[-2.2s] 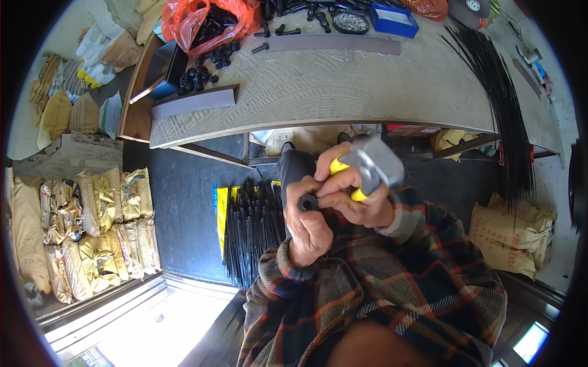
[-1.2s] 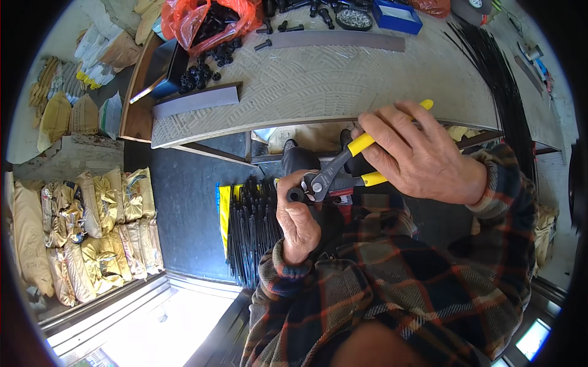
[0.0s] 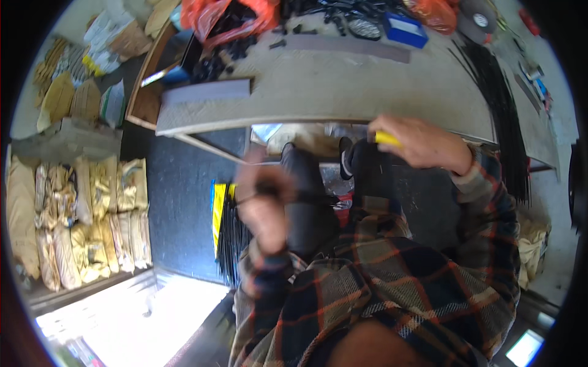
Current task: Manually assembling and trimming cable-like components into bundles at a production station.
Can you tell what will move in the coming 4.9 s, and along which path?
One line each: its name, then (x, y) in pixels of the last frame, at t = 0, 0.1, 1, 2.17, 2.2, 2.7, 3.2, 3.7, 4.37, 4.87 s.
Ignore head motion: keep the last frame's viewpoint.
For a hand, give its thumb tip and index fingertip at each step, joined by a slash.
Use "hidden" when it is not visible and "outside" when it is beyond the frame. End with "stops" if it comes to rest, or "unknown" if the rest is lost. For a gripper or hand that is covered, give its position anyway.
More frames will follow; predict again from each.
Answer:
yellow-handled cutting pliers: (386, 139) (402, 97) (407, 92) stops
black rib assembly with plastic hub: (289, 195) (263, 205) hidden hidden hidden hidden hidden hidden hidden hidden
bundle of thin black ribs: hidden hidden hidden (496, 36) (496, 35) outside (372, 34) (376, 38) (374, 31) (371, 33)
left hand: (270, 186)/(259, 161) (170, 232)/(166, 222) (321, 179)/(302, 157) (320, 172)/(319, 163) (322, 167)/(320, 159) outside (383, 22)/(387, 8) (392, 33)/(396, 19) (386, 19)/(384, 11) (388, 34)/(376, 14)
right hand: (385, 150)/(375, 131) (406, 116)/(405, 96) (486, 113)/(489, 115) (493, 35)/(497, 35) (491, 33)/(494, 33) (417, 44)/(419, 17) (388, 56)/(372, 59) (386, 60)/(379, 62) (396, 54)/(395, 58) (498, 92)/(497, 94)

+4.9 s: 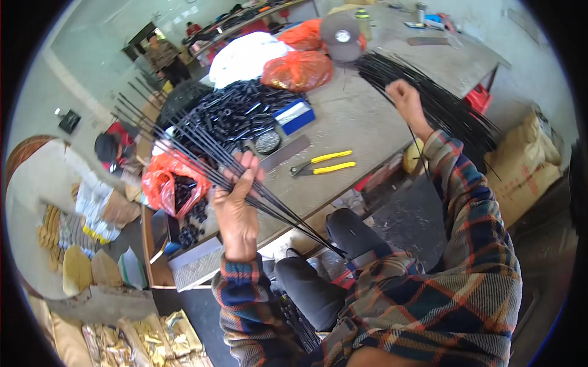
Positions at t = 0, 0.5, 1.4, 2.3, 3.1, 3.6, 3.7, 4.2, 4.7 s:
bundle of thin black ribs: (241, 179) (259, 175) (254, 223) (275, 214) (272, 210) (272, 210) (273, 211) (274, 217) (275, 217)
single thin black rib: (404, 119) (298, 195) hidden hidden hidden hidden hidden hidden hidden
thin silver wire: hidden hidden hidden hidden (286, 102) (273, 127) (271, 132) (257, 162) (256, 162)
left hand: (248, 173)/(237, 159) (264, 167)/(257, 151) (250, 179)/(254, 165) (295, 238)/(280, 207) (291, 235)/(277, 202) (289, 234)/(277, 202) (283, 227)/(278, 201) (271, 227)/(272, 202) (279, 226)/(271, 202)
right hand: (385, 92)/(387, 94) (300, 186)/(294, 182) (286, 240)/(283, 245) (318, 248)/(314, 244) (296, 110)/(296, 110) (279, 118)/(279, 116) (270, 141)/(269, 139) (269, 157)/(264, 160) (265, 158)/(260, 161)

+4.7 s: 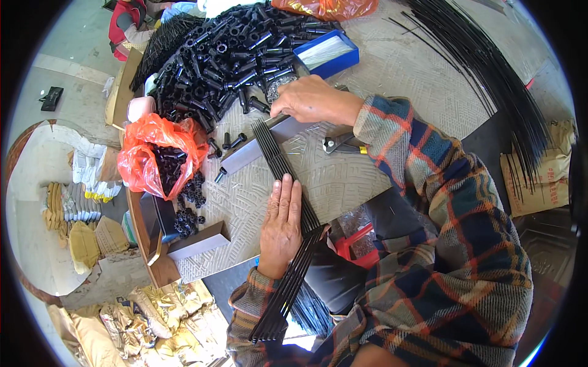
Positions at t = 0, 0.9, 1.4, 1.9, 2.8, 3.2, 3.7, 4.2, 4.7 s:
bundle of thin black ribs: (301, 204) (303, 206) (303, 203) (302, 208) (307, 214) (307, 214) (308, 215) (309, 215) (307, 203)
thin silver wire: (270, 118) (271, 117) hidden hidden (269, 129) (272, 128) (268, 129) (260, 132) (259, 130)
left hand: (306, 215)/(295, 183) (327, 226)/(305, 183) (329, 228)/(301, 181) (337, 242)/(307, 198) (337, 239)/(307, 197) unknown
right hand: (285, 112)/(277, 116) (286, 107)/(285, 104) (321, 49)/(320, 47) (296, 75)/(293, 75) (292, 113)/(284, 117) (289, 108)/(286, 112) (284, 114)/(282, 116) (277, 115)/(279, 112) (324, 41)/(324, 40)

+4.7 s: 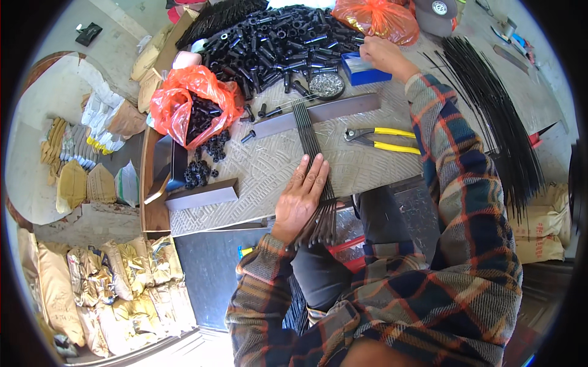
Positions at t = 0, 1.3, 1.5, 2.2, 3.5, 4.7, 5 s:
bundle of thin black ribs: (322, 179) (311, 199) (310, 195) (319, 204) (303, 221) (354, 300) (348, 269)
thin silver wire: (299, 105) hidden hidden hidden hidden hidden (325, 232)
thin silver wire: (360, 46) (328, 190) (326, 186) (335, 205) hidden hidden (329, 234)
black plastic runner tube: hidden hidden hidden hidden (300, 97) (300, 97) (298, 82)
left hand: (336, 200)/(325, 163) (327, 200)/(330, 171) (326, 196)/(328, 167) (342, 222)/(338, 186) (290, 235)/(266, 214) (358, 275)/(364, 260) (334, 238)/(344, 240)
right hand: (366, 55)/(367, 54) (364, 186)/(346, 184) (359, 193)/(341, 184) (365, 207)/(357, 200) (409, 262)/(398, 240) (353, 253)/(326, 271) (300, 89)/(304, 77)

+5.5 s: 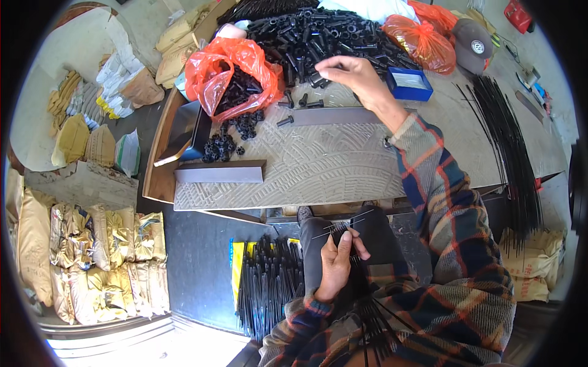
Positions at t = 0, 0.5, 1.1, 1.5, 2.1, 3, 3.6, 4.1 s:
bundle of thin black ribs: (356, 275) (358, 277) (374, 282) (380, 288) (384, 294) stops
thin silver wire: (342, 225) (343, 228) (372, 227) (376, 239) (388, 249) (389, 242) (383, 245) (371, 254)
thin silver wire: (345, 229) (345, 233) (368, 234) (380, 244) (386, 254) (387, 246) (383, 250) (370, 257)
short black plastic notch cap: hidden hidden (359, 217) (360, 235) (365, 246) (362, 252) (347, 242) (338, 249)
black plastic runner tube: hidden hidden (382, 196) (380, 207) (376, 217) (368, 225) (431, 233) (427, 247)
left hand: (346, 234)/(355, 235) (352, 237)/(360, 238) (348, 241)/(360, 233) (364, 259)/(361, 247) (371, 269)/(360, 250) (367, 263)/(355, 248) (361, 262)/(349, 248) (352, 267)/(342, 251)
right hand: (323, 76)/(318, 70) (289, 106)/(288, 97) (361, 211)/(351, 206) (359, 229)/(353, 218) (357, 240)/(364, 231) (349, 246)/(364, 233) (417, 232)/(408, 230) (398, 249)/(404, 244)

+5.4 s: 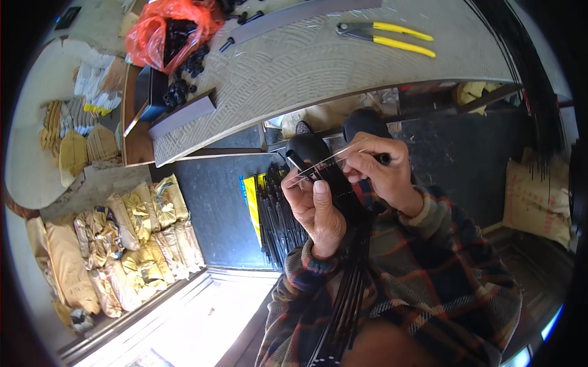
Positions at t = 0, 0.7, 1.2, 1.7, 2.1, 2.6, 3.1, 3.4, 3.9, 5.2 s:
bundle of thin black ribs: (355, 218) (350, 229) (354, 229) (353, 229) (362, 229) (349, 227) (346, 224) (347, 226) (349, 229) (349, 233)
thin silver wire: (323, 161) (323, 168) (311, 170) (305, 163) (313, 160) (343, 159) (319, 163) (317, 166) (323, 160) (302, 169)
thin silver wire: (323, 167) (324, 172) (313, 173) (309, 167) (316, 163) (343, 163) (318, 170) (317, 171) (322, 164) (306, 174)
short black plastic notch cap: (297, 161) (287, 178) (281, 178) (279, 179) (294, 166) (323, 162) (316, 162) (316, 165) (308, 169) (285, 185)
black plastic runner tube: (383, 159) (353, 181) (340, 181) (334, 182) (348, 172) (304, 134) (295, 134) (293, 141) (291, 143) (263, 166)
left hand: (316, 182)/(303, 168) (307, 199)/(286, 184) (288, 199)/(291, 182) (282, 200)/(289, 180) (302, 190)/(302, 164) (328, 178)/(322, 168) (323, 174)/(312, 151) (321, 176)/(309, 154) (310, 178)/(305, 157) (286, 197)/(288, 167)
right hand: (344, 172)/(337, 154) (318, 200)/(318, 187) (311, 197)/(312, 183) (306, 200)/(309, 190) (320, 185)/(319, 176) (295, 158)/(287, 144) (291, 157)/(279, 122) (287, 167)/(276, 132) (314, 182)/(325, 97) (302, 194)/(306, 150)

